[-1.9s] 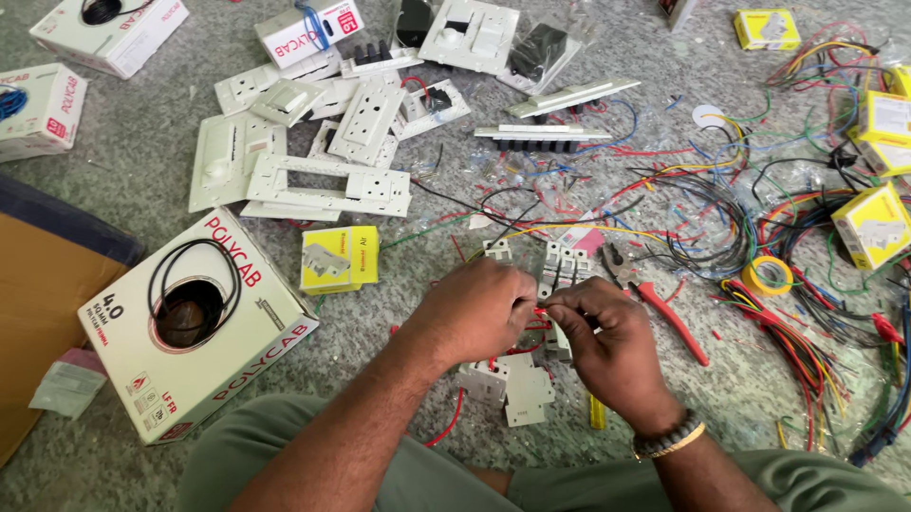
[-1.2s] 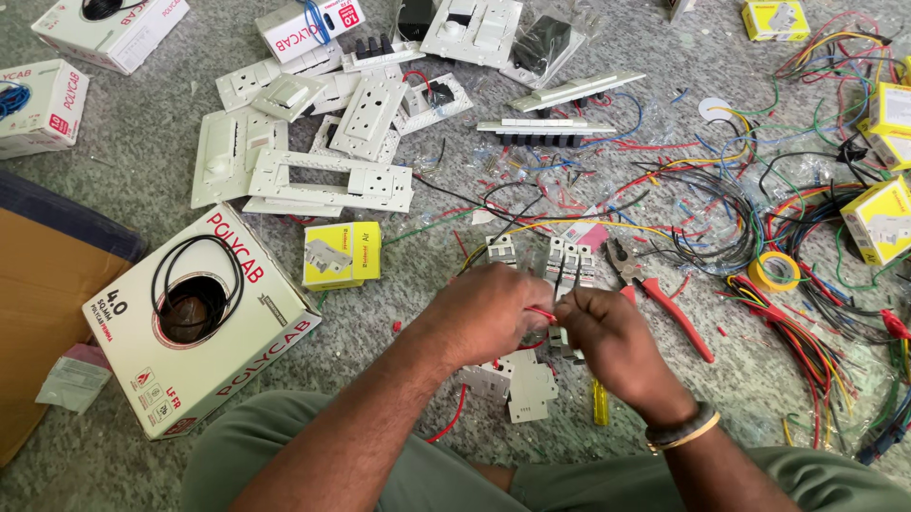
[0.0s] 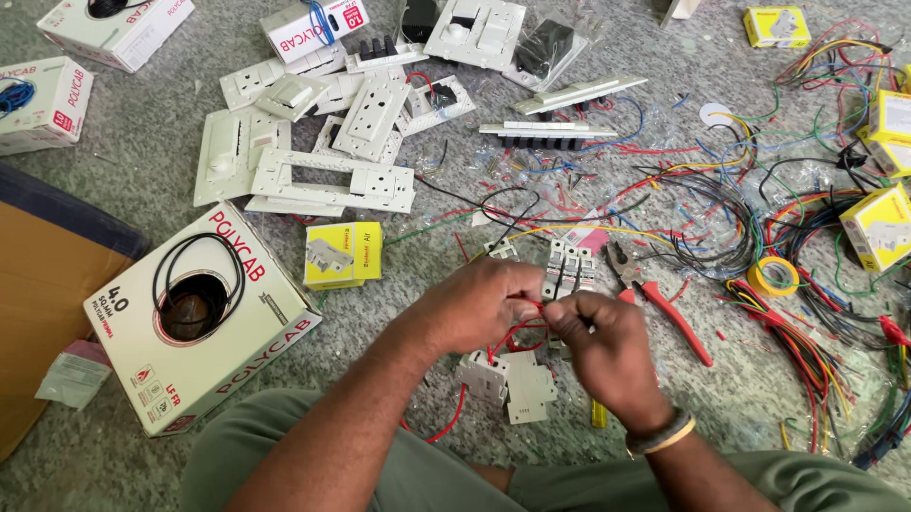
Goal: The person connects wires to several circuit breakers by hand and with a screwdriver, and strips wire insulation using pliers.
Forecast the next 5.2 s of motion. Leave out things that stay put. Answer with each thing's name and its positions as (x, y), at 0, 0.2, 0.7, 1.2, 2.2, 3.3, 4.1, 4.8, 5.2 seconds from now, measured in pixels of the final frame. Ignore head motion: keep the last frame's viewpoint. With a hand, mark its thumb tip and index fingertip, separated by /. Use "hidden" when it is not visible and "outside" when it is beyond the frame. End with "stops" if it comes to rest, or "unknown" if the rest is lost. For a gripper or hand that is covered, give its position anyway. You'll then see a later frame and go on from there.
yellow screwdriver: (598, 412) (598, 412) (598, 412) (598, 412) (598, 412) (598, 412) (598, 412) (679, 275) (631, 261)
white circuit breaker: (555, 265) (555, 265) (555, 265) (555, 265) (555, 265) (555, 265) (515, 280) (508, 266) (526, 276)
red wire: (535, 304) (539, 308) (549, 302) (542, 311) (558, 306) (555, 286) (497, 335) (497, 328) (506, 336)
left hand: (532, 309)/(524, 305) (537, 315)/(527, 304) (546, 308)/(538, 295) (539, 311)/(538, 307) (558, 317)/(548, 314) (559, 293)/(550, 292) (502, 247)/(512, 261) (500, 229)/(511, 240) (518, 236)/(519, 255)
right hand: (555, 308)/(554, 322) (557, 308)/(554, 333) (569, 299)/(566, 313) (559, 312)/(563, 311) (576, 304)/(582, 316) (584, 267)/(583, 282) (549, 292)/(541, 258) (669, 302)/(681, 291) (651, 254)/(675, 218)

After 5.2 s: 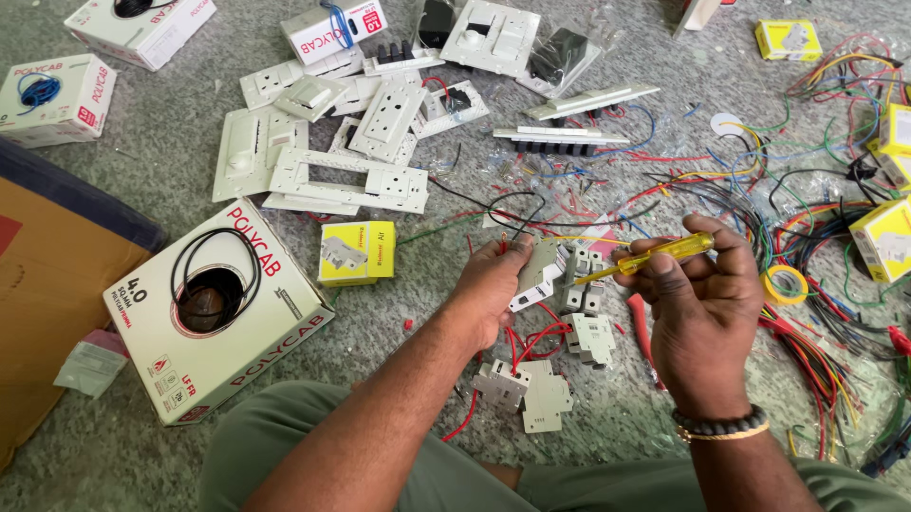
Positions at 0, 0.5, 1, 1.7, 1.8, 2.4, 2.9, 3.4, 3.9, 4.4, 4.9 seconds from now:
yellow screwdriver: (648, 259) (638, 263) (637, 258) (640, 256) (642, 259) (641, 255) (639, 255) (644, 252) (645, 253) (631, 340) (675, 297)
white circuit breaker: (537, 276) (544, 283) (547, 283) (550, 283) (551, 284) (553, 281) (550, 281) (551, 279) (550, 280) (563, 296) (627, 262)
red wire: (514, 337) (516, 341) (518, 342) (521, 343) (521, 344) (521, 343) (521, 344) (520, 341) (520, 343) (519, 348) (573, 286)
left hand: (527, 237)/(528, 257) (534, 245)/(537, 260) (536, 247)/(538, 263) (540, 246)/(540, 260) (541, 248)/(542, 263) (541, 245)/(540, 262) (537, 244)/(539, 258) (537, 244)/(537, 261) (540, 244)/(538, 262) (565, 269)/(558, 259) (565, 289)/(562, 288)
right hand: (661, 257)/(686, 222) (652, 255)/(670, 219) (660, 267)/(676, 222) (669, 266)/(678, 220) (674, 243)/(682, 207) (674, 260)/(679, 218) (673, 257)/(677, 223) (672, 258)/(681, 221) (659, 262)/(672, 220) (594, 282)/(576, 275) (645, 253)/(658, 255)

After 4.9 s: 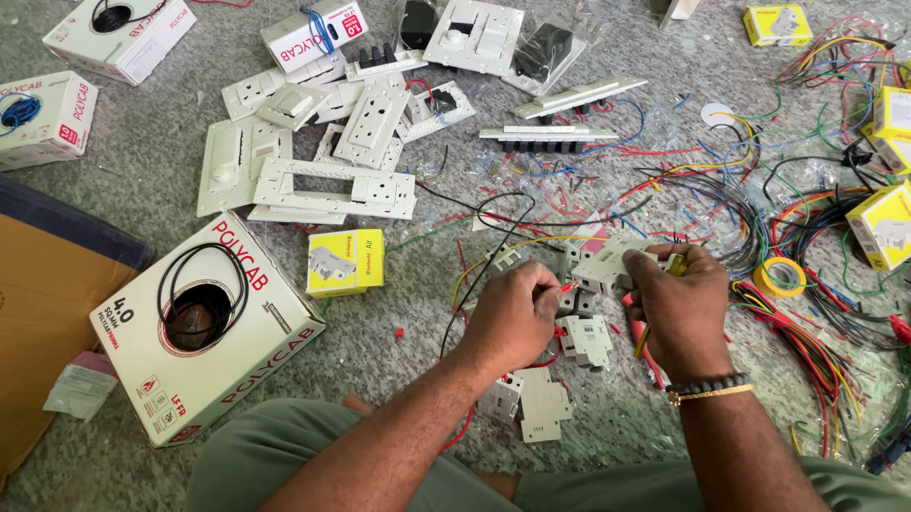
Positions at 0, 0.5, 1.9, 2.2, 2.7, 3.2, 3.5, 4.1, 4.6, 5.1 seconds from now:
yellow screwdriver: (658, 302) (642, 305) (633, 261) (620, 261) (616, 260) (605, 271) (573, 298) (575, 325) (561, 327) (564, 323)
white circuit breaker: (612, 263) (600, 265) (563, 250) (546, 243) (547, 246) (541, 252) (543, 243) (547, 259) (552, 260) (555, 264)
red wire: (561, 289) (562, 286) (535, 297) (523, 289) (523, 290) (518, 347) (510, 345) stops
left hand: (553, 292)/(550, 291) (561, 297)/(550, 283) (532, 263)/(548, 272) (519, 258)/(535, 269) (517, 259)/(535, 272) (516, 260)/(530, 273) (519, 247)/(530, 266) (520, 254)/(523, 276) (528, 255)/(530, 272) (529, 254)/(527, 270)
right hand: (632, 253)/(645, 253) (618, 260)/(640, 257) (652, 244)/(674, 216) (653, 250)/(655, 223) (648, 255)/(661, 213) (640, 255)/(663, 256) (590, 311)/(598, 307) (558, 328)/(565, 341) (577, 315)/(568, 354) (571, 310)/(565, 345)

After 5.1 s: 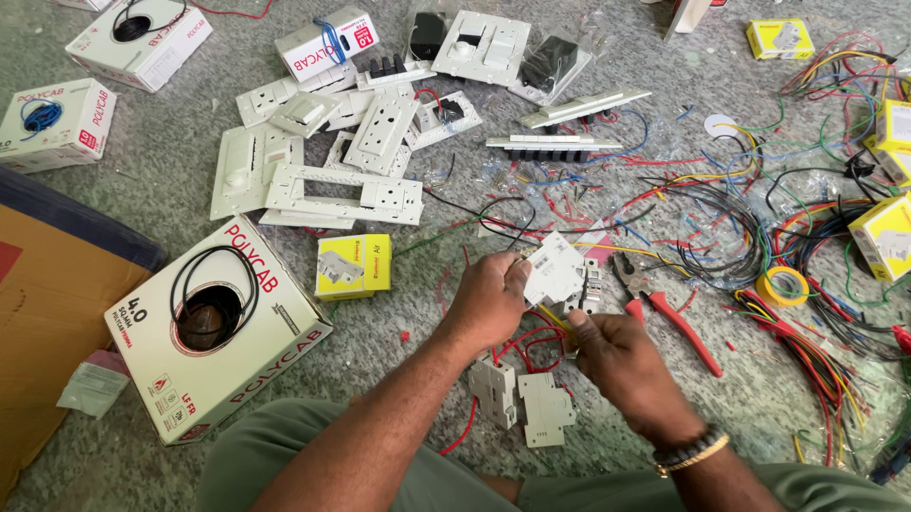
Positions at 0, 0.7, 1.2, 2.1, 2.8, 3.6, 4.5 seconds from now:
yellow screwdriver: (562, 327) (570, 318) (571, 324) (557, 318) (541, 325) (543, 343) (547, 351)
white circuit breaker: (554, 269) (552, 261) (551, 257) (561, 261) (512, 262) (518, 271) (544, 286)
red wire: (505, 348) (506, 350) (504, 347) (501, 351) (485, 344) (489, 351) (504, 359)
left hand: (528, 258)/(527, 274) (524, 253)/(523, 270) (522, 255)/(526, 265) (531, 257)/(544, 252) (545, 304)/(529, 276) (545, 323)/(538, 281) (572, 343)/(555, 304)
right hand: (569, 314)/(563, 349) (563, 336)/(572, 339) (556, 334)/(569, 338) (576, 324)/(566, 351) (546, 338)/(554, 323) (552, 353)/(561, 344) (555, 355)/(557, 382)

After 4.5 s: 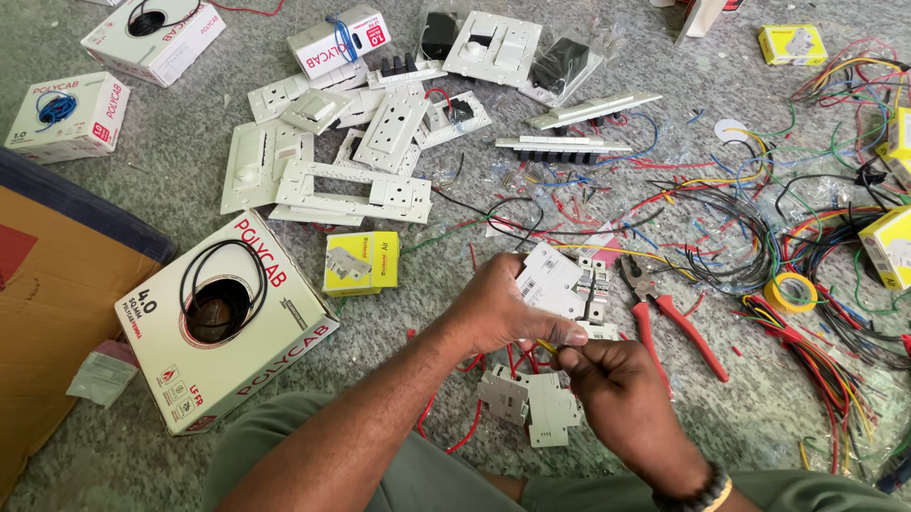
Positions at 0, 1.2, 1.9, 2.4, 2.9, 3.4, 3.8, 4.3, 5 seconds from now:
yellow screwdriver: (552, 348) hidden (601, 422) stops
red-handled pliers: (656, 309) (656, 309) (656, 309) (656, 309) (656, 309) (656, 309) (656, 309) (641, 304) (561, 313)
white circuit breaker: (551, 283) (525, 206) (464, 178) (455, 200) (490, 274) (479, 275) (471, 276) (459, 278) (459, 278)
white circuit breaker: (504, 394) (504, 394) (530, 370) (528, 375) (534, 371) (537, 381) (538, 379) (494, 381) (494, 381)
red wire: (510, 356) (541, 294) (503, 277) (496, 289) (518, 313) (545, 334) (541, 333) (492, 214) (504, 226)
left hand: (578, 340)/(561, 301) (522, 240)/(533, 200) (473, 200)/(473, 179) (463, 214)/(467, 201) (503, 297)/(507, 272) (525, 350)/(522, 338) (523, 343)/(521, 331) (472, 222)/(473, 230) (492, 235)/(492, 238)
right hand: (561, 353)/(562, 380) (526, 345)/(517, 322) (522, 354)/(516, 329) (521, 359)/(521, 329) (531, 350)/(546, 318) (532, 354)/(550, 323) (532, 353)/(550, 325) (628, 320)/(657, 320) (577, 388)/(537, 334)

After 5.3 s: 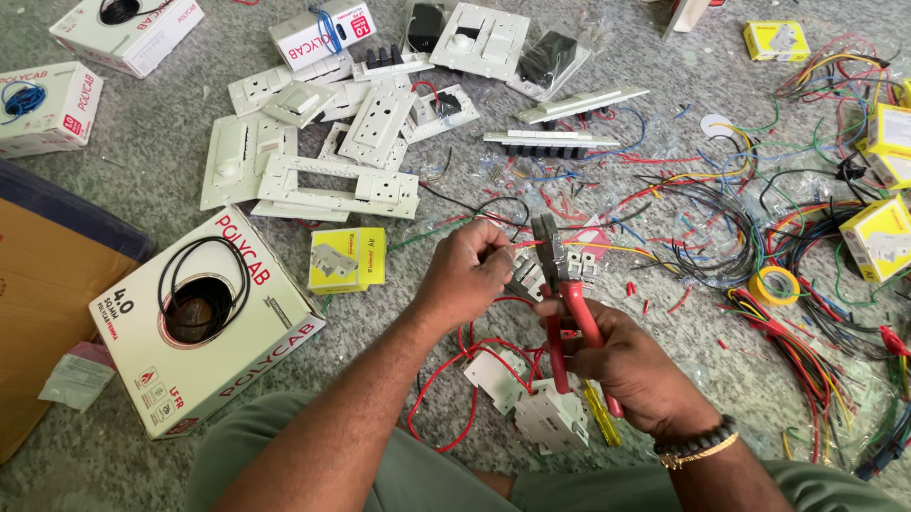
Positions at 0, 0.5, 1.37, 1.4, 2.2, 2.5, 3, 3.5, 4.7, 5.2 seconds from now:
red-handled pliers: (565, 299) (563, 299) (556, 308) (557, 308) (567, 316) (610, 296) (648, 307) (648, 307) (635, 300) (611, 306)
red wire: (522, 245) (526, 250) (525, 295) (525, 295) (524, 276) (524, 267) (548, 284) (550, 285) (503, 213) (529, 245)
left hand: (508, 253)/(506, 259) (515, 259)/(512, 265) (521, 266)/(518, 269) (522, 265)/(518, 269) (563, 296)/(510, 278) (571, 273)/(510, 275) (549, 288)/(541, 283) (557, 291)/(548, 283) (509, 222)/(514, 231) (518, 252)/(518, 249)
right hand: (571, 370)/(539, 315) (562, 363)/(561, 348) (564, 382)/(546, 347) (565, 384)/(551, 352) (576, 381)/(549, 350) (588, 341)/(576, 309) (653, 282)/(663, 281) (645, 219)/(640, 220) (640, 356)/(650, 344) (609, 365)/(604, 356)

